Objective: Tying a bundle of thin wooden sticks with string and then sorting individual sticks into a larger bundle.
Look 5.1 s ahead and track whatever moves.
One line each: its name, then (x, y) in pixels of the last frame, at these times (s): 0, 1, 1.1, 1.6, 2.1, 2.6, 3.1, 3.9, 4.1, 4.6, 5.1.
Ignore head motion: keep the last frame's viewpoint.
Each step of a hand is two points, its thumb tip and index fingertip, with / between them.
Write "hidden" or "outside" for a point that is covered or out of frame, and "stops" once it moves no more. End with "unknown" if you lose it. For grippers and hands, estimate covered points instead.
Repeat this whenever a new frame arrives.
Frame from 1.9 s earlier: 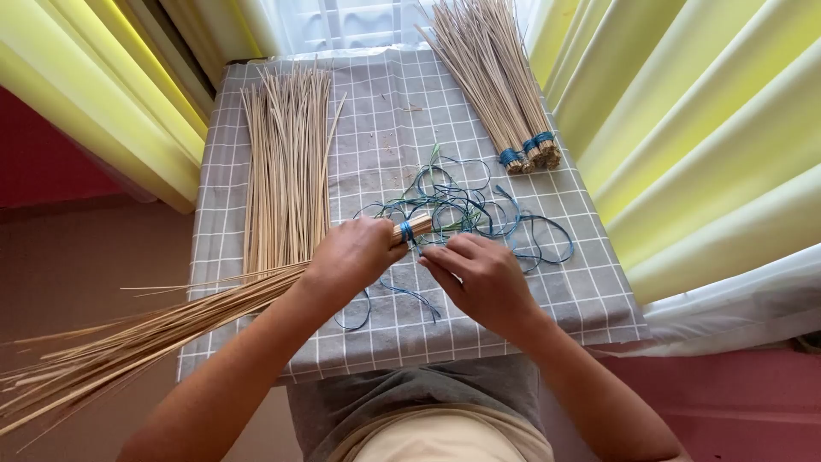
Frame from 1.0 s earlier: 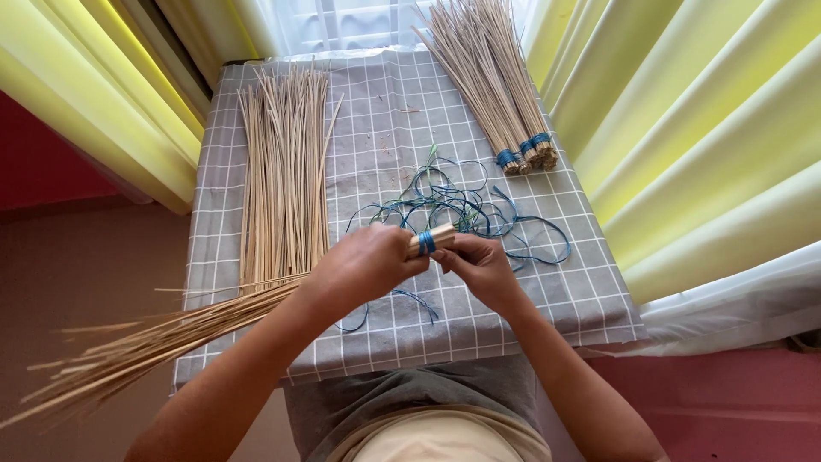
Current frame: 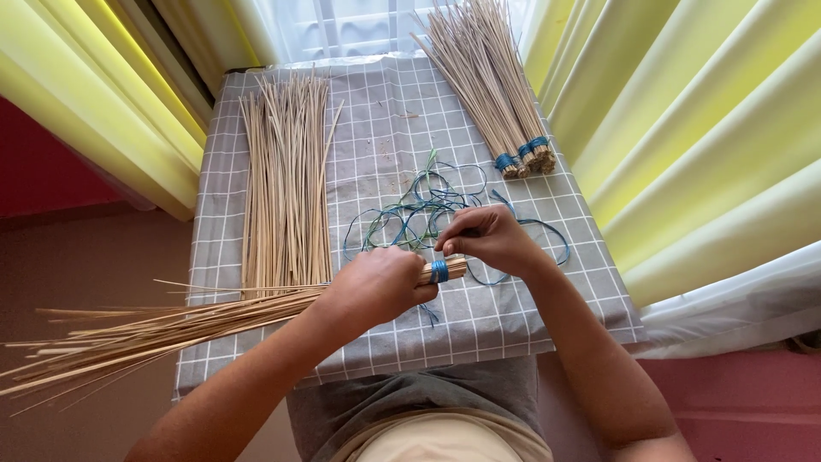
bundle of thin wooden sticks: (237, 317) (231, 319) (235, 320) (226, 318) (223, 310) (234, 322) (240, 328) (227, 324) stops
blue string: (439, 269) (430, 262) (435, 267) (416, 240) (409, 232) (435, 274) (443, 283) (413, 257) (430, 269) (418, 250) (424, 260)
left hand: (435, 293)/(414, 286) (428, 290)/(409, 288) (433, 299)/(410, 294) (412, 259)/(396, 273) (404, 252)/(386, 253) (424, 294)/(406, 290) (437, 312)/(414, 309) (412, 282)/(391, 279) (426, 298)/(401, 293) (415, 281)/(388, 283) (419, 287)/(398, 281)
right hand: (438, 250)/(435, 243) (437, 234)/(430, 232) (435, 242)/(432, 233) (431, 257)/(421, 257) (438, 265)/(428, 265) (444, 250)/(435, 250) (446, 256)/(439, 264) (431, 250)/(432, 256) (433, 224)/(432, 232) (437, 254)/(432, 250) (444, 259)/(439, 260)

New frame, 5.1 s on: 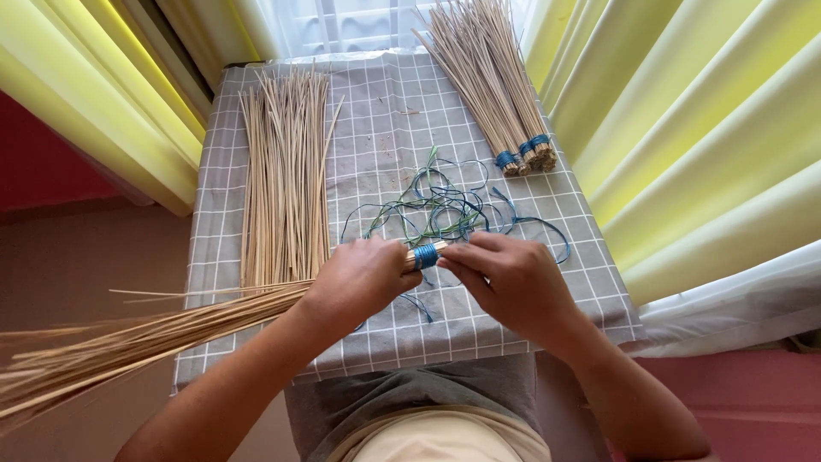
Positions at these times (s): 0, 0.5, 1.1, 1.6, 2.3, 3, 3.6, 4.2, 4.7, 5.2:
bundle of thin wooden sticks: (228, 317) (239, 325) (221, 298) (237, 320) (223, 299) (235, 328) (224, 316) (235, 321) (242, 326) (233, 320)
blue string: (426, 257) (446, 284) (405, 217) (442, 274) (407, 225) (435, 279) (410, 251) (428, 278) (444, 279) (425, 250)
left hand: (420, 284)/(399, 277) (434, 312)/(413, 305) (400, 244)/(379, 244) (432, 302)/(410, 298) (402, 251)/(374, 249) (421, 305)/(402, 300) (403, 276)/(379, 278) (415, 304)/(395, 301) (438, 308)/(413, 308) (418, 276)/(393, 273)
right hand: (446, 256)/(440, 257) (449, 254)/(440, 253) (436, 267)/(432, 262) (445, 234)/(439, 226) (445, 299)/(441, 284) (443, 241)/(439, 243) (436, 321)/(444, 316) (452, 268)/(438, 272) (452, 264)/(444, 266) (451, 311)/(454, 301)

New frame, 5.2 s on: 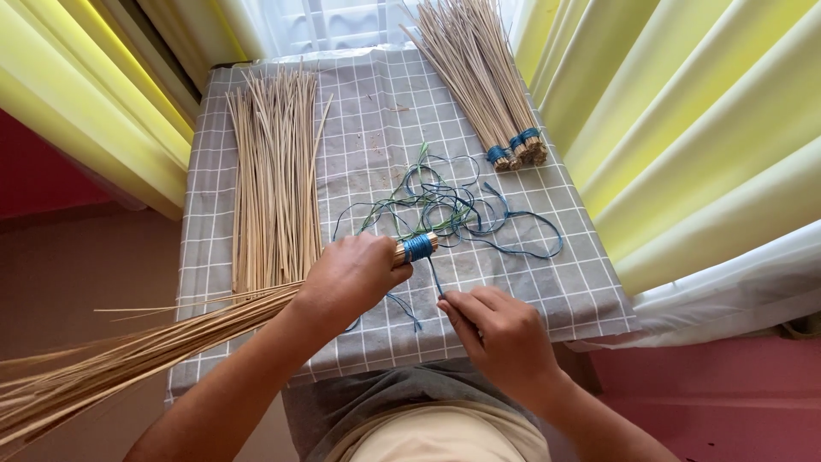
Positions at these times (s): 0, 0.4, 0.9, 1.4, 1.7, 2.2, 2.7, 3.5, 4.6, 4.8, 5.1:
bundle of thin wooden sticks: (224, 323) (233, 331) (232, 335) (224, 337) (223, 338) (223, 339) (224, 339) (234, 337) (239, 337) (239, 338) (248, 327)
blue string: (417, 248) (444, 285) (439, 280) (431, 264) (429, 260) (427, 260) (431, 269) (432, 295) (432, 285) stops
left hand: (411, 273)/(386, 271) (428, 309)/(412, 303) (433, 309)/(408, 310) (425, 290)/(406, 312) (426, 284)/(405, 306) (424, 286)/(405, 307) (425, 296)/(405, 314) (432, 318)/(406, 318) (436, 324)/(416, 296) (445, 327)/(420, 281) (425, 255)/(424, 257)
right hand: (444, 308)/(447, 298) (446, 258)/(438, 259) (446, 281)/(435, 277) (464, 288)/(445, 289) (452, 307)/(437, 292) (443, 299)/(438, 290) (446, 297)/(443, 300) (440, 290)/(438, 290) (442, 280)/(440, 277) stops

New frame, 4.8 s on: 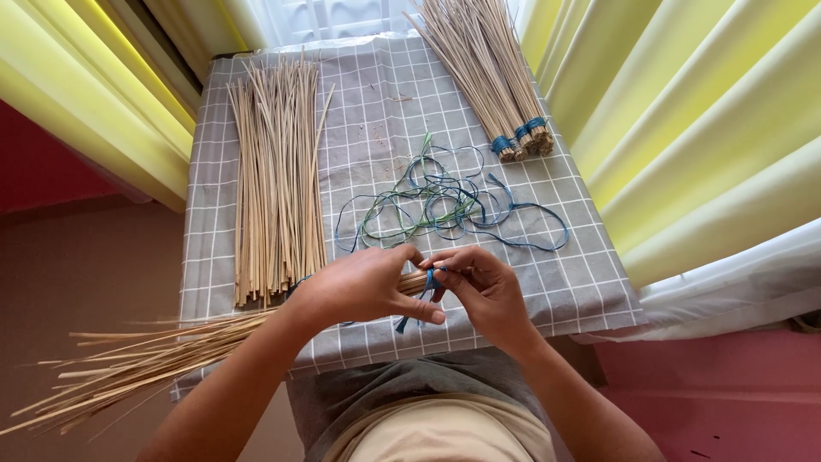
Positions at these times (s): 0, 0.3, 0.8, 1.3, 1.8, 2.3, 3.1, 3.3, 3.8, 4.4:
bundle of thin wooden sticks: (237, 332) (246, 322) (247, 314) (249, 297) (250, 294) (247, 308) (252, 299) (252, 305) (256, 312) (250, 294)
blue string: (432, 278) (437, 277) (442, 274) (445, 269) (447, 273) (442, 279) (448, 279) (448, 280) (444, 279) (460, 264)
left hand: (445, 322)/(420, 275) (424, 249)/(424, 251) (415, 263)/(433, 255) (446, 289)/(455, 284) (431, 301)/(432, 305) (419, 289)/(467, 314) (447, 306)/(455, 316) (436, 300)/(442, 307) (423, 265)/(429, 272) (421, 270)/(428, 275)
right hand: (442, 273)/(440, 270) (444, 269)/(441, 269) (450, 265)/(452, 262) (454, 261)/(455, 257) (458, 263)/(462, 262) (453, 271)/(460, 267) (456, 276)/(462, 271) (458, 274)/(465, 272) (453, 276)/(455, 275) (473, 257)/(473, 255)

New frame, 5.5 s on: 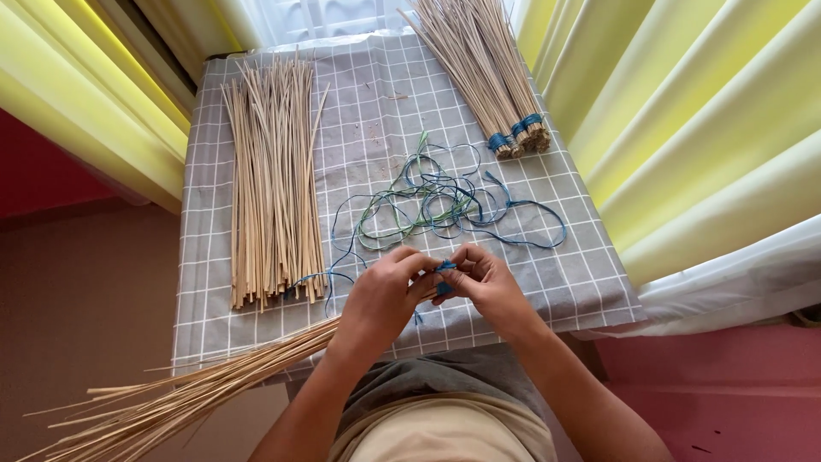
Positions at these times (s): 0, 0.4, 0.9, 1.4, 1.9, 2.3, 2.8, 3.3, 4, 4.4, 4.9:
bundle of thin wooden sticks: (260, 363) (276, 369) (284, 363) (279, 347) (286, 347) stops
left hand: (438, 279)/(441, 269) (451, 286)/(441, 282) (452, 282)/(447, 279) (445, 271)/(441, 271) (448, 269)/(443, 269) (451, 271)/(450, 271) (450, 276)/(448, 274) (450, 271)/(449, 268) (450, 263)/(452, 257) stops
right hand: (441, 270)/(448, 271) (440, 265)/(448, 266) (446, 256)/(451, 259) (450, 254)/(446, 249) (450, 248)/(448, 246) (452, 247)/(452, 246) (444, 250)/(444, 244) (437, 250)/(434, 243) (460, 259)/(453, 258) (459, 256)/(464, 267) (452, 263)/(442, 252)

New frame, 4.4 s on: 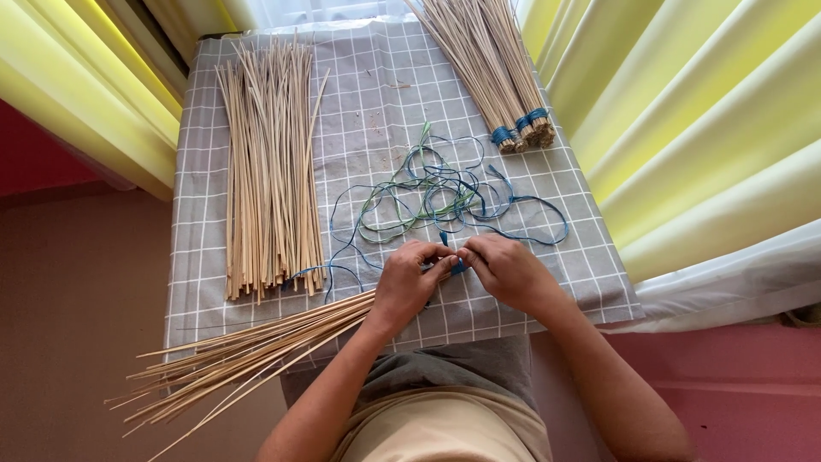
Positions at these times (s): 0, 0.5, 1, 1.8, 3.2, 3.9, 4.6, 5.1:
right hand: (463, 252)/(468, 262) (457, 258)/(447, 247) (458, 263)/(451, 257) (463, 279)/(458, 275) (462, 244)/(457, 239) (468, 243)/(468, 237) (459, 247)/(462, 238) (452, 254)/(451, 249)

